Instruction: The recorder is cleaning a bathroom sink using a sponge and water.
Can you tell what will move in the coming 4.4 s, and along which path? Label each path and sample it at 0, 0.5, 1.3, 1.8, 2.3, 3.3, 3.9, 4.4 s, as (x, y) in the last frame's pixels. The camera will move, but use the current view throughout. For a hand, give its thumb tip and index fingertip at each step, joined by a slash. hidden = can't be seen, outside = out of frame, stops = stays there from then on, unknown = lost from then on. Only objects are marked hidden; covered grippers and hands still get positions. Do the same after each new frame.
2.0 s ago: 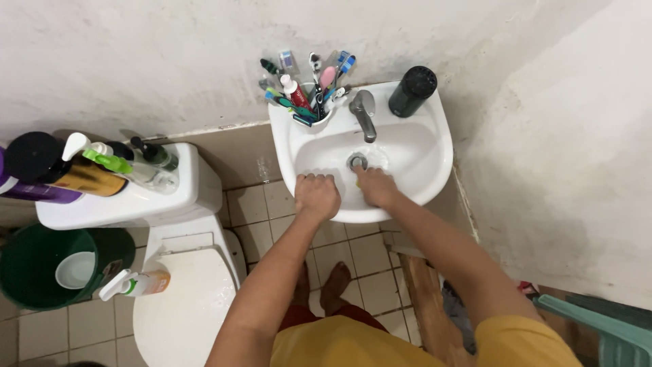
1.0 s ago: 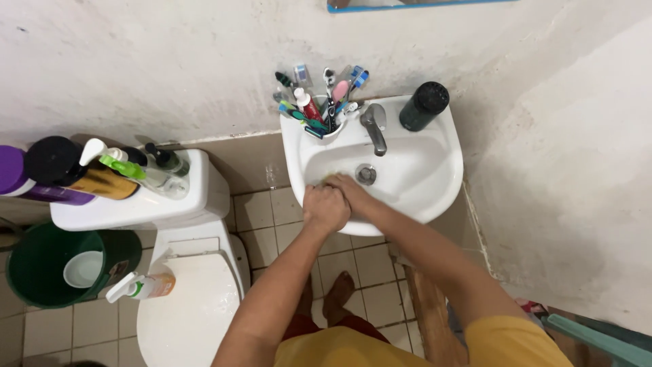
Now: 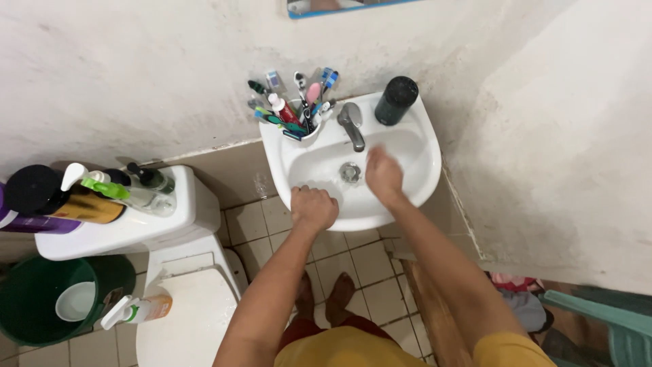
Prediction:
yellow and green sponge: hidden hidden hidden hidden (333, 212) (312, 166) hidden hidden
left hand: (330, 199)/(320, 205) (329, 205)/(323, 206) (360, 162)/(353, 171) (332, 199)/(326, 207) (321, 189)/(317, 198) (293, 186)/(268, 170) (317, 194)/(306, 171) (339, 206)/(333, 194)
right hand: (373, 153)/(370, 154) (352, 114)/(356, 105) (344, 187)/(343, 173) (334, 205)/(332, 196) (347, 219)/(338, 200) (313, 168)/(318, 163) (370, 193)/(366, 185) (352, 187)/(346, 177)

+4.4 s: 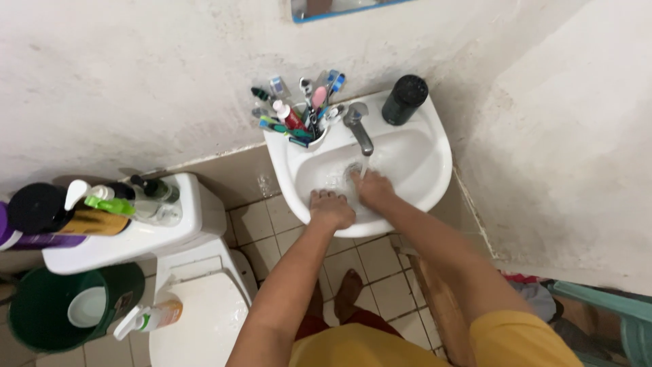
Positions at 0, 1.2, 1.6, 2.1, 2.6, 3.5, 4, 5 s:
yellow and green sponge: hidden hidden (390, 146) (354, 152) (360, 162) (364, 172) (366, 176) (366, 195)
left hand: (348, 208)/(341, 195) (363, 181)/(363, 156) (341, 191)/(333, 206) (339, 196)/(333, 206) (337, 195)/(332, 203) (336, 199)/(329, 206) (333, 198)/(327, 204) (343, 201)/(350, 182)
right hand: (360, 188)/(354, 177) (387, 201)/(383, 197) (391, 148)/(397, 145) (341, 153)/(355, 144) (371, 158)/(364, 153) (358, 181)/(358, 163) (364, 162)/(358, 161) (356, 183)/(356, 168)

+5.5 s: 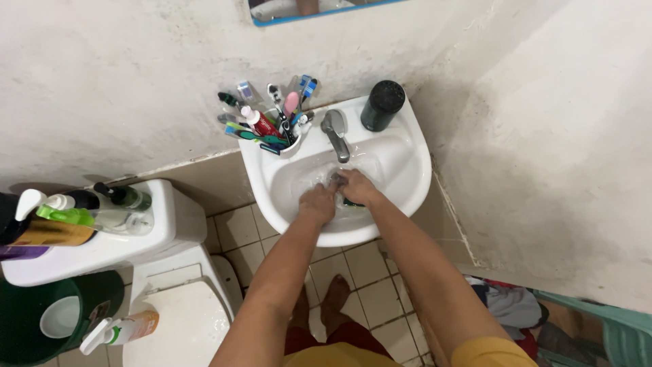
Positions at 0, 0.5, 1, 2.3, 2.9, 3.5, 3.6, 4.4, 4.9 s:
yellow and green sponge: (350, 202) (350, 202) (349, 202) (286, 214) (250, 134) (338, 214) (328, 214) (312, 212) (331, 226)
left hand: (330, 196)/(336, 182) (331, 198)/(332, 191) (332, 198)/(332, 185) (267, 202)/(259, 189) (262, 210)/(268, 198) (323, 223)/(319, 227) (320, 221)/(317, 227) (313, 229)/(310, 218) (312, 224)/(309, 219)
right hand: (340, 187)/(338, 174) (341, 186)/(339, 176) (341, 183)/(341, 177) (293, 219)/(287, 205) (258, 161)/(254, 139) (346, 222)/(343, 219) (334, 226)/(329, 218) (315, 224)/(305, 223) (341, 227)/(338, 226)

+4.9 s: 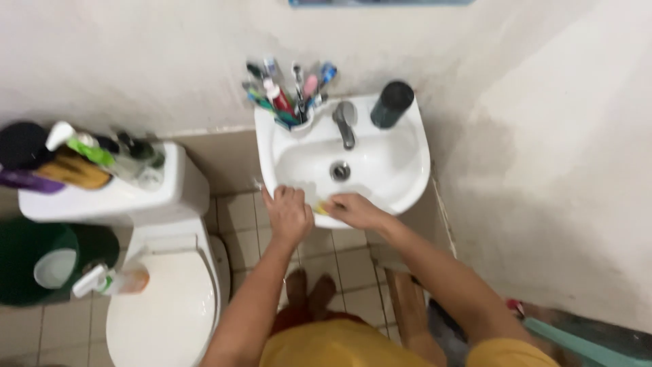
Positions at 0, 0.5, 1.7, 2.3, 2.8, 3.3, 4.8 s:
yellow and green sponge: (322, 208) (406, 149) (389, 187) (285, 212) (280, 220) (267, 183) (373, 178)
left hand: (304, 202)/(302, 196) (363, 198)/(358, 199) (327, 222)/(324, 213) (271, 251)/(266, 241) (258, 254)/(253, 243) (262, 244)/(259, 234) (307, 203)/(302, 194)
right hand: (331, 210)/(329, 210) (407, 160)/(406, 150) (399, 197)/(396, 197) (306, 223)/(284, 218) (293, 220)/(281, 218) (283, 194)/(268, 187) (376, 195)/(376, 189)

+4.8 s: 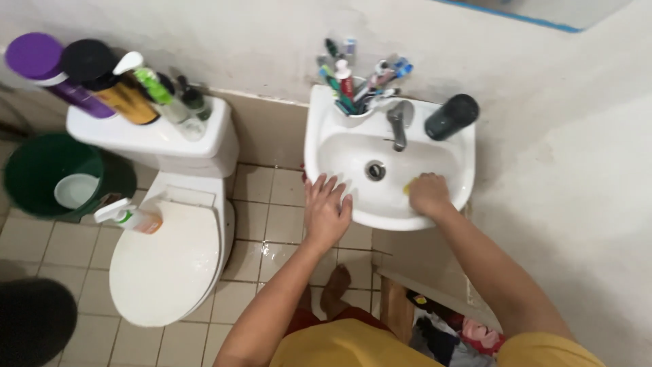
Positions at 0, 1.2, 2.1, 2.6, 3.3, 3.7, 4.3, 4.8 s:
yellow and green sponge: (409, 189) (399, 139) (366, 167) (358, 162) (387, 173) (392, 176) (393, 169) (394, 164)
metal faucet lever handle: (399, 113) (399, 113) (414, 112) stops
left hand: (348, 196)/(345, 185) (349, 201)/(345, 202) (379, 181)/(374, 174) (373, 166)/(365, 158) (376, 155)/(379, 154) (360, 154)/(357, 163) (374, 158)/(383, 171) (378, 179)/(380, 170)
right hand: (407, 205)/(408, 200) (411, 145)/(404, 137) (406, 140)/(421, 109) (395, 145)/(385, 147) (400, 158)/(386, 157) (397, 159)/(394, 155) (391, 151)/(379, 160) (386, 162)/(383, 168)

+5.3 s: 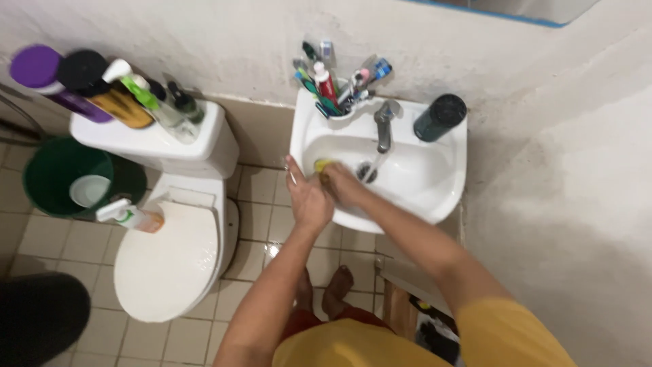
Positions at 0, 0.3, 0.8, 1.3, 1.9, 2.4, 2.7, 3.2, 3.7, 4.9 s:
yellow and green sponge: (323, 166) (396, 166) (400, 207) (418, 202) (385, 201) (363, 200) (419, 188) (340, 194) hidden (397, 144)
left hand: (319, 188)/(319, 173) (313, 191)/(314, 181) (314, 192)/(316, 187) (311, 191)/(314, 187) (311, 188)/(315, 176) (322, 182)/(317, 176) (363, 160)/(366, 143) (318, 190)/(311, 163) (307, 185)/(300, 150) (371, 173)/(374, 142)
right hand: (332, 186)/(325, 174) (384, 182)/(384, 169) (400, 211)/(402, 211) (421, 212)/(414, 203) (314, 187)/(316, 172) (360, 203)/(361, 206) (416, 201)/(410, 196) (342, 198)/(339, 191) (387, 176)/(385, 166) (391, 152)/(404, 136)

